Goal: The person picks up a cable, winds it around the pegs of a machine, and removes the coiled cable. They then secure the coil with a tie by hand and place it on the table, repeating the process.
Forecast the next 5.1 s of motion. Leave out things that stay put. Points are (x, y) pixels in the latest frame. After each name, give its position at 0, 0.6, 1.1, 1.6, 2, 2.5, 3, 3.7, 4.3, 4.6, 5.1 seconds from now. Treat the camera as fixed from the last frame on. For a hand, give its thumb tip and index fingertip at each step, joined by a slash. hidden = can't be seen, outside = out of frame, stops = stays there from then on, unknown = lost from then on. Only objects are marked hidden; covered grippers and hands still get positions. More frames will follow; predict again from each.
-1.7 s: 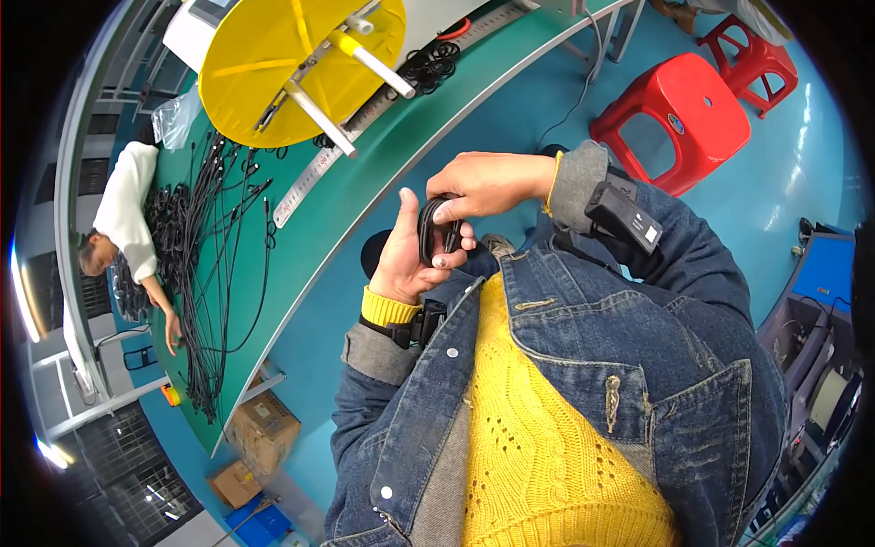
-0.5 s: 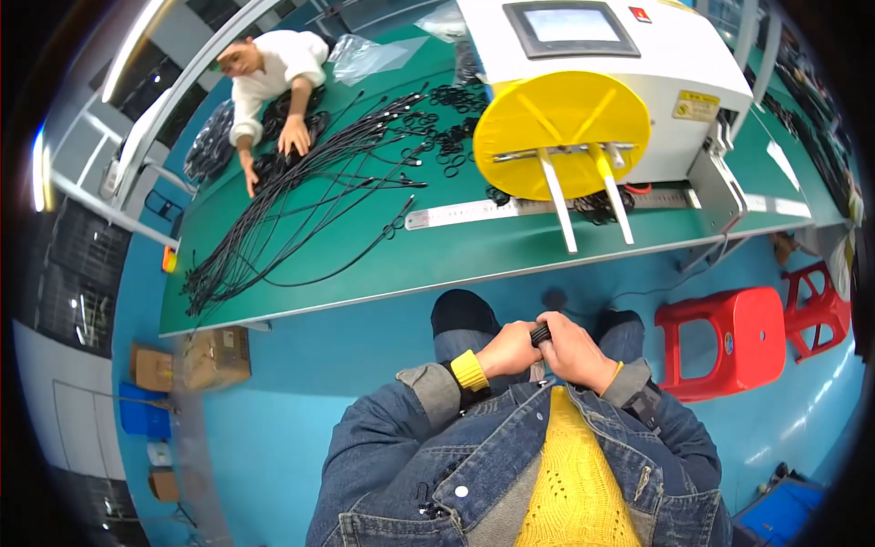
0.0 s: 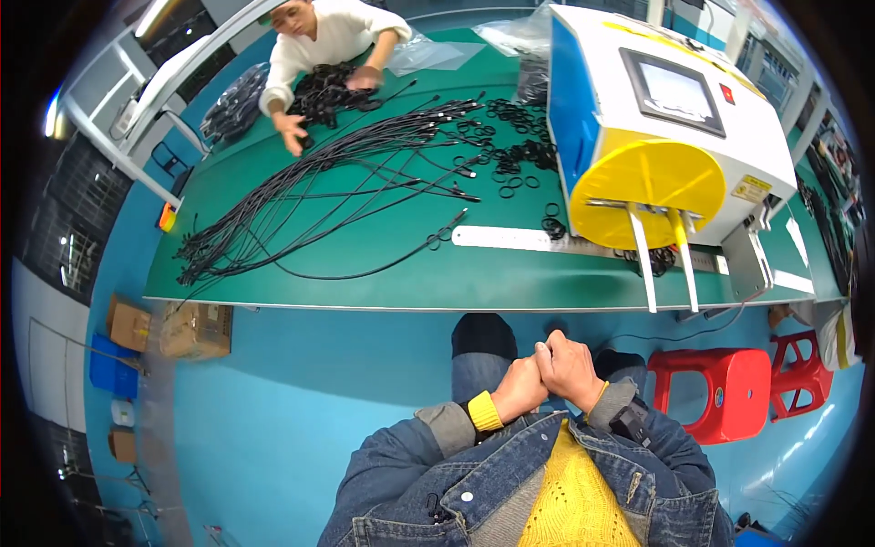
black cable: hidden hidden (341, 152) (429, 374) (560, 397) (655, 252) (649, 204) (632, 234) (640, 246) (655, 256) (661, 258)
left hand: (553, 378)/(551, 371) (350, 163)/(342, 164) (338, 157)/(338, 150) (421, 372)/(417, 371) (547, 407)/(547, 399) (654, 252)/(652, 246) (653, 212)/(644, 205) (607, 248)/(607, 232) (610, 276)/(602, 273) (630, 282)/(621, 277) (641, 274)/(645, 254)
right hand: (536, 349)/(549, 346) (546, 386)/(553, 386) (546, 388)/(553, 383) (535, 378)/(538, 334) (597, 406)/(600, 390) (676, 285)/(684, 270) (660, 235)/(660, 243) (660, 329)/(660, 344) (658, 339)/(658, 348) (666, 313)/(668, 312) (657, 280)/(675, 262)

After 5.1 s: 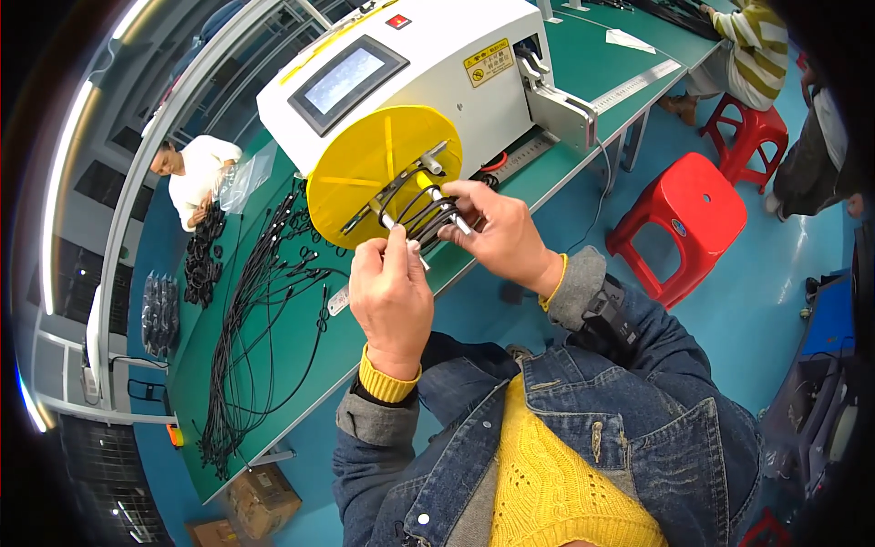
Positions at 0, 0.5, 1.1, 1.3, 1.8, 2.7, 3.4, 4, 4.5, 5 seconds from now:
black cable: (425, 216) (427, 221) (421, 217) (421, 220) (454, 206) (490, 325) (491, 331) (479, 342) (488, 338) (457, 329)
left hand: (412, 247)/(399, 232) (416, 251)/(403, 229) (407, 252)/(366, 209) (414, 249)/(376, 199) (450, 238)/(435, 229) (505, 328)/(516, 336) (509, 347)/(507, 353) (486, 329)/(495, 352) (508, 355)/(502, 364) (482, 333)/(481, 345)
right hand: (443, 231)/(450, 202) (445, 223)/(459, 193) (444, 236)/(442, 157) (444, 236)/(431, 161) (452, 216)/(452, 185) (494, 327)/(491, 317) (491, 338)/(486, 333) (480, 331)/(478, 326) (491, 330)/(493, 327) (470, 245)/(471, 241)

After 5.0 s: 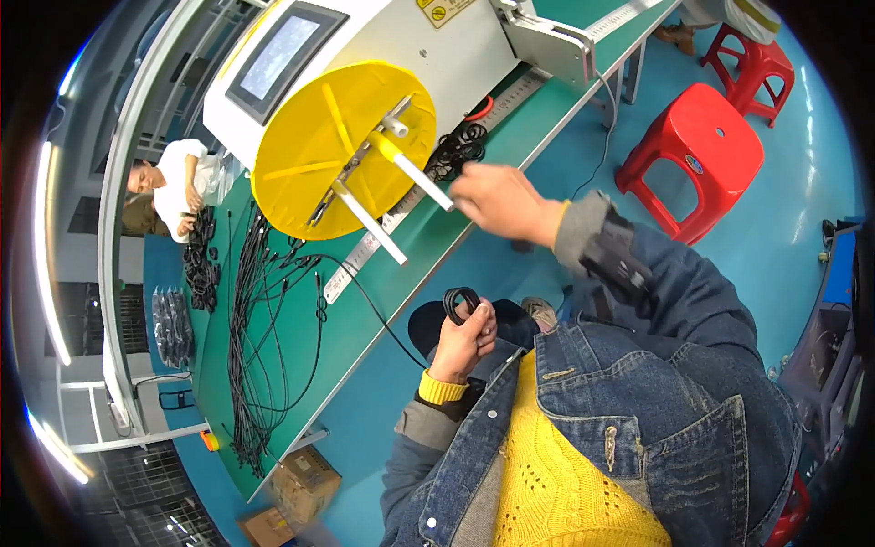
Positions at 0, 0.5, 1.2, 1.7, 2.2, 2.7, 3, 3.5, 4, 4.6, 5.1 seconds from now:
black cable: (461, 304) (444, 293) (453, 271) (425, 278) (489, 298) (485, 294) (494, 283) (486, 300) (489, 298) (509, 311) (523, 320)
small black tie: hidden hidden (496, 263) (477, 273) hidden hidden hidden hidden hidden hidden hidden
left hand: (488, 305)/(490, 317) (471, 289)/(475, 300) (480, 265)/(484, 268) (459, 273)/(462, 278) (512, 311)/(512, 310) (491, 307)/(513, 287) (483, 292)/(498, 275) (500, 317)/(510, 312) (519, 309)/(508, 287) (525, 297)/(515, 291) (539, 327)/(531, 321)
right hand: (462, 208)/(462, 203) (446, 155)/(446, 156) (484, 247)/(483, 263) (490, 274)/(479, 282) (497, 289)/(472, 266) (477, 269)/(486, 269) (484, 261)/(498, 260) (482, 294)/(487, 279) (468, 283)/(492, 278) (483, 292)/(501, 276) (501, 301)/(514, 301)

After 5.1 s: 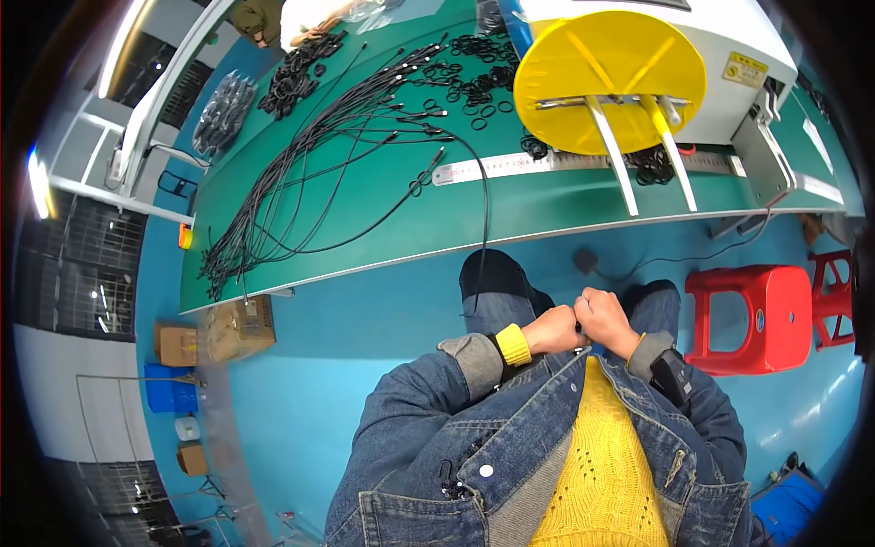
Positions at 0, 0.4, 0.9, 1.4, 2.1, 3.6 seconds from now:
black cable: (580, 327) (575, 322) (567, 312) (557, 299) (556, 305) (387, 198)
left hand: (588, 343)/(581, 333) (589, 343)/(590, 333) (585, 345)/(585, 334) (555, 267)/(576, 316) (570, 334)/(566, 333) (400, 209)/(392, 221)
right hand: (578, 299)/(585, 306) (571, 298)/(582, 306) (565, 305)/(575, 307) (567, 276)/(570, 293) (560, 315)/(564, 307) (515, 286)/(509, 306)

